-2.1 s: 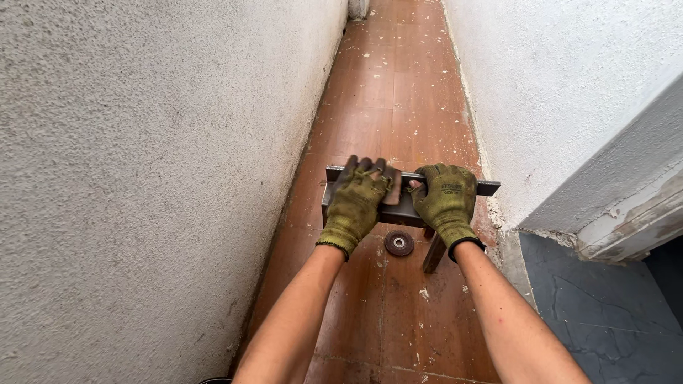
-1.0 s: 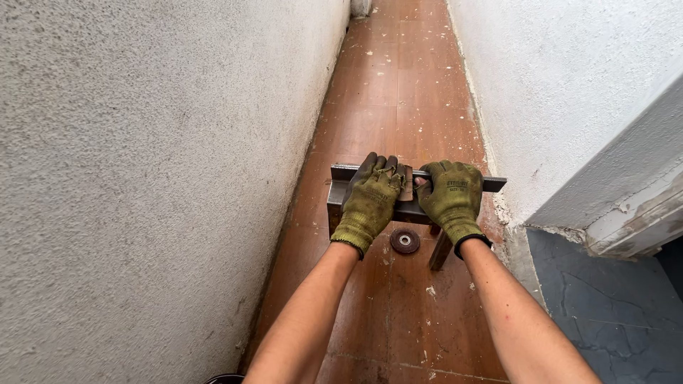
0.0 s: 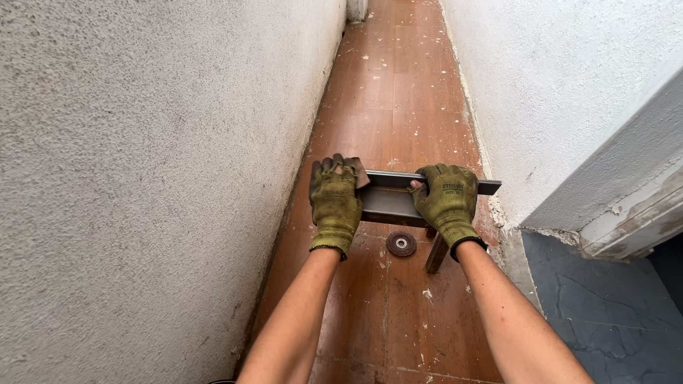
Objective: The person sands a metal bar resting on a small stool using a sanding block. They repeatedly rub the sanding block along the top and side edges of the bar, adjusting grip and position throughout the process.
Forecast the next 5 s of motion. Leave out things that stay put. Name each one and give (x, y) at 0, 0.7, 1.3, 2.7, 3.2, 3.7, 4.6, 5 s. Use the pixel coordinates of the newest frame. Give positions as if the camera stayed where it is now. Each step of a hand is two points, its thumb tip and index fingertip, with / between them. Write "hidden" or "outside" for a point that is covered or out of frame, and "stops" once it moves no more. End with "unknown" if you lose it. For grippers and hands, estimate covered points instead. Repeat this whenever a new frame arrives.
brown folded sandpaper: (354, 173) (406, 183) (399, 178) (369, 174) (363, 174) (351, 173) (436, 188) (417, 182)
left hand: (350, 191)/(359, 163) (383, 187)/(393, 163) (382, 187)/(388, 159) (360, 185)/(369, 164) (354, 194)/(363, 170) (342, 194)/(348, 161) (410, 190)/(428, 171) (394, 193)/(405, 169)
right hand: (414, 181)/(423, 176) (418, 184)/(424, 178) (412, 189)/(440, 176) (435, 192)/(444, 181) (435, 189)/(443, 179) stops

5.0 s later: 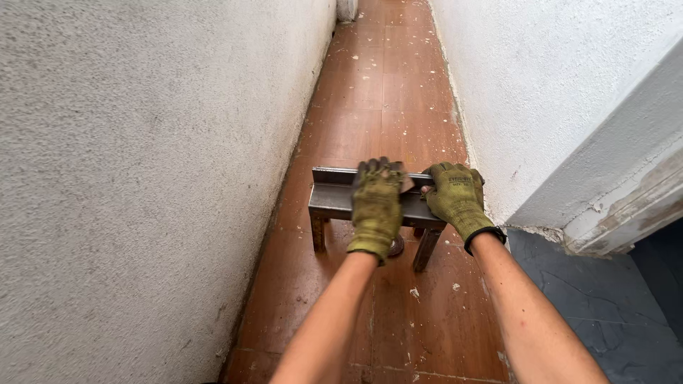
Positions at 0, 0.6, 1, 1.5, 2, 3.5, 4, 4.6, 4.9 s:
brown folded sandpaper: (401, 180) (398, 181) (342, 176) (382, 180) (417, 189) (361, 177) (337, 177) (334, 179) (432, 187)
left hand: (378, 191)/(389, 167) (378, 187)/(395, 163) (333, 199)/(342, 166) (368, 190)/(382, 164) (395, 192)/(407, 175) (355, 204)/(361, 166) (331, 196)/(337, 171) (328, 191)/(334, 169) (413, 187)/(425, 175)
right hand: (424, 185)/(429, 176) (422, 185)/(425, 159) (422, 191)/(431, 151) (427, 191)/(436, 148) (423, 195)/(430, 144) (424, 185)/(431, 178) (423, 186)/(429, 178) (430, 190)/(437, 162) (438, 184)/(454, 140)

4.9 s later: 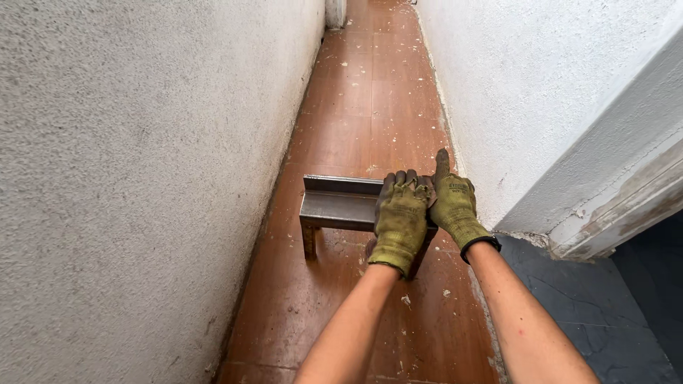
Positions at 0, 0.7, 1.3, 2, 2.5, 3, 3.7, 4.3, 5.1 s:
brown folded sandpaper: (426, 192) (393, 186) (353, 175) (403, 183) (400, 174) (452, 164) (408, 174) (431, 170) (387, 175)
left hand: (407, 192)/(418, 180) (371, 186)/(383, 172) (346, 178)/(360, 168) (393, 192)/(400, 169) (394, 182)/(396, 165) (377, 186)/(357, 178) (372, 185)/(356, 176) (374, 183)/(355, 174) (365, 183)/(359, 171)
right hand: (431, 189)/(447, 146) (426, 196)/(450, 148) (422, 194)/(448, 149) (415, 198)/(426, 159) (408, 181)/(411, 160) (465, 175)/(466, 171) (401, 206)/(389, 183) (425, 189)/(419, 170) (376, 202)/(395, 169)

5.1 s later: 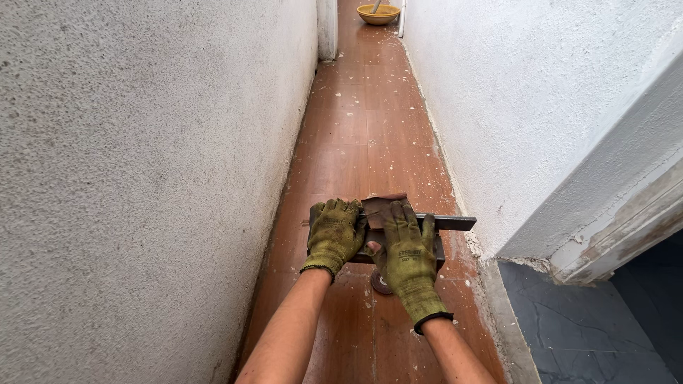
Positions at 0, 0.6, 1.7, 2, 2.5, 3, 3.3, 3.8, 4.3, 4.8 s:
brown folded sandpaper: (386, 210) (428, 207) (432, 211) (414, 212) (407, 211) (435, 211) (409, 210) (416, 209) (421, 210) (458, 209)
right hand: (377, 237)/(394, 204) (402, 229)/(414, 208) (390, 229)/(407, 202) (388, 233)/(399, 202) (385, 230)/(394, 201) (409, 231)/(423, 209) (409, 237)/(420, 211) (401, 225)/(418, 202) (401, 231)/(415, 207) (379, 230)/(391, 206)

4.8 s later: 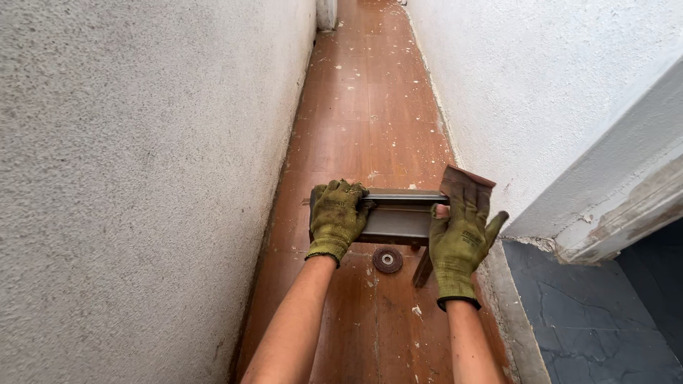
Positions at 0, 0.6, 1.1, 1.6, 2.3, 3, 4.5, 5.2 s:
brown folded sandpaper: (466, 187) (414, 186) (420, 186) (426, 187) (413, 187) (449, 186) (463, 195) (472, 193)
left hand: (371, 202)/(362, 194) (369, 201)/(360, 194) (373, 201)/(363, 193) (372, 201)/(361, 194) (373, 203)/(364, 194) (372, 204)/(362, 194) (360, 212)/(341, 193) (360, 214)/(341, 196)
right hand: (382, 208)/(395, 183) (392, 205)/(402, 178) (399, 213)/(417, 181) (408, 218)/(427, 184) (400, 211)/(419, 189) (418, 213)/(426, 179) (441, 213)/(454, 195) (436, 217)/(454, 196)

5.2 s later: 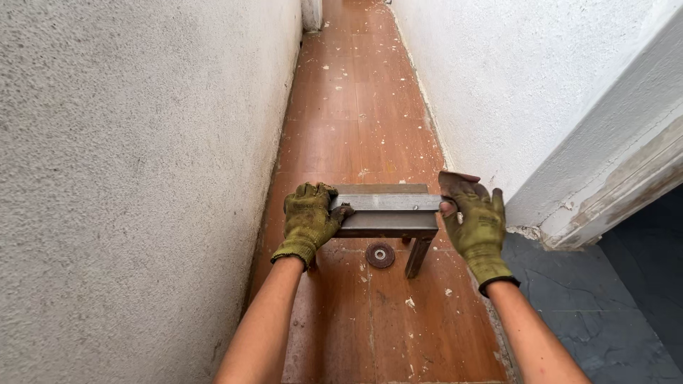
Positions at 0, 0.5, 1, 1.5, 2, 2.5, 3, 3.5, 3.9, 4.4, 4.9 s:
brown folded sandpaper: (460, 188) (441, 197) (388, 201) (387, 200) (380, 196) (448, 188) (423, 200) (422, 199) (407, 202) (424, 192) (443, 192)
left hand: (351, 214)/(332, 197) (352, 216)/(333, 201) (354, 216)/(337, 199) (348, 215)/(333, 196) (342, 213)/(334, 196) (345, 210)/(336, 196) (341, 216)/(337, 202) stops
right hand: (426, 214)/(443, 192) (426, 215)/(444, 196) (369, 224)/(381, 197) (379, 215)/(388, 194) (371, 218)/(391, 193) (382, 215)/(399, 188) (375, 231)/(388, 209) (405, 222)/(413, 202) (399, 226)/(413, 203) (351, 234)/(367, 202) (352, 226)/(370, 194)

